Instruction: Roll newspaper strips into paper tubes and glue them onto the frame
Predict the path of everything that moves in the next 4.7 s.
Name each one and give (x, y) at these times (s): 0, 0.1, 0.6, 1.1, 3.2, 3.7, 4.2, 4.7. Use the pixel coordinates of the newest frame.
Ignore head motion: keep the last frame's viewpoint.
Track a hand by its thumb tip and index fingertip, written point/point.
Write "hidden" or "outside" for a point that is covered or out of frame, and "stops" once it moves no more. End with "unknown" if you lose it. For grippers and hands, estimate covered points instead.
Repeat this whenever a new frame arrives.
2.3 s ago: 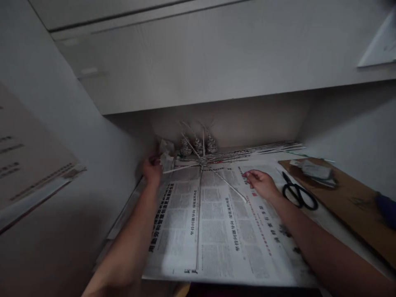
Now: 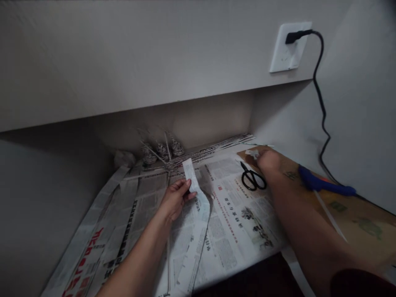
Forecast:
newspaper strip for a paper tube: (203, 210) (203, 211) (200, 215) (211, 210) hidden hidden (205, 209) (203, 220)
second newspaper strip: (203, 210) (203, 211) (199, 215) (199, 219) hidden hidden hidden hidden
left hand: (193, 182)/(192, 182) (193, 182)/(192, 183) (189, 179)/(190, 180) (187, 178)/(186, 182) (265, 160)/(265, 145) (266, 143)/(259, 150) (215, 143)/(214, 140) (192, 169)/(192, 168)
right hand: (256, 154)/(257, 157) (256, 155)/(258, 157) (197, 189)/(198, 189) (201, 180)/(203, 183) unknown

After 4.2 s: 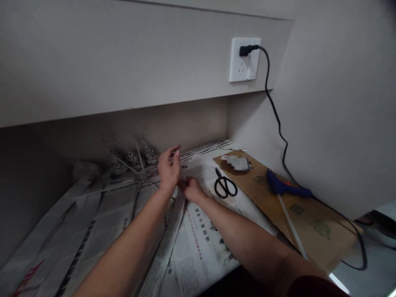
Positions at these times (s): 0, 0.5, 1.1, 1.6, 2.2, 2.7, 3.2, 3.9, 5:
newspaper strip for a paper tube: (173, 223) (161, 239) (150, 250) (146, 250) (146, 250) (145, 250) (146, 252) (146, 252) (149, 248)
left hand: (180, 151)/(181, 148) (153, 181)/(155, 180) (167, 195)/(170, 194) (166, 195)/(170, 198) (160, 192)/(159, 195) (169, 199)/(170, 200) stops
right hand: (174, 180)/(174, 183) (172, 182)/(170, 190) (169, 188)/(168, 191) (164, 196)/(165, 199) (167, 191)/(167, 195) (166, 191)/(167, 195) (165, 191)/(168, 196) (167, 192)/(167, 196) (180, 172)/(180, 180)

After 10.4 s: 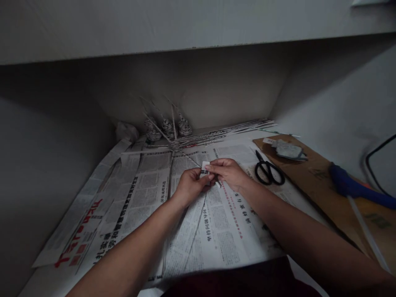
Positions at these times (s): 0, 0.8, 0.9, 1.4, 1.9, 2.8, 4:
left hand: (215, 175)/(214, 178) (219, 177)/(218, 180) (218, 176)/(218, 180) (220, 179)/(220, 182) (222, 181)/(221, 185) (222, 180)/(222, 183) (223, 183)/(223, 189)
right hand: (206, 167)/(207, 169) (205, 169)/(209, 171) (205, 168)/(210, 171) (206, 166)/(212, 171) (206, 167)/(212, 171) (209, 164)/(214, 169) (212, 160)/(213, 165)

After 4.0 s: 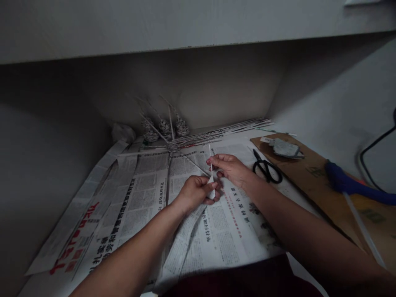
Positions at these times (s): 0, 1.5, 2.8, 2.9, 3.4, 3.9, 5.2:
newspaper strip for a paper tube: (195, 216) (197, 215) (198, 214) (198, 213) (200, 213) (201, 214) (196, 197)
left hand: (221, 183)/(222, 189) (221, 182)/(221, 189) (220, 182)/(221, 189) (220, 182)/(221, 189) (219, 182)/(221, 188) (221, 183)/(221, 191) (205, 166)/(205, 170)
right hand: (210, 160)/(211, 165) (207, 168)/(208, 170) (207, 169)/(206, 172) (207, 170)/(209, 173) (208, 169)/(209, 172) (209, 165)/(211, 169) (204, 181)/(208, 184)

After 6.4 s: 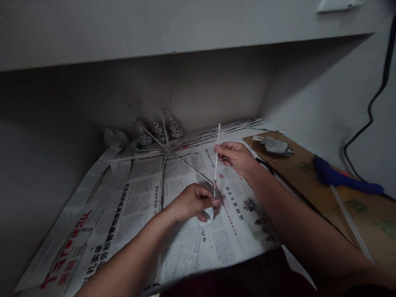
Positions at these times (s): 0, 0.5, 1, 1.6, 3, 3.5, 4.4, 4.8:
newspaper strip for a paper tube: (210, 210) (206, 207) (202, 199) (205, 198) (209, 199) (206, 196) (203, 196) (201, 195)
left hand: (224, 202)/(223, 212) (217, 192)/(217, 199) (212, 182)/(214, 186) (215, 188)/(213, 191) (218, 188)/(220, 195) (216, 185)/(216, 192) (214, 186)/(214, 190) (210, 184)/(213, 187)
right hand: (216, 147)/(217, 152) (215, 152)/(206, 155) (202, 176)/(196, 177) (203, 173)/(205, 174) (204, 171)/(206, 174) (202, 169)/(205, 171) (221, 146)/(220, 156) (270, 145)/(276, 149)

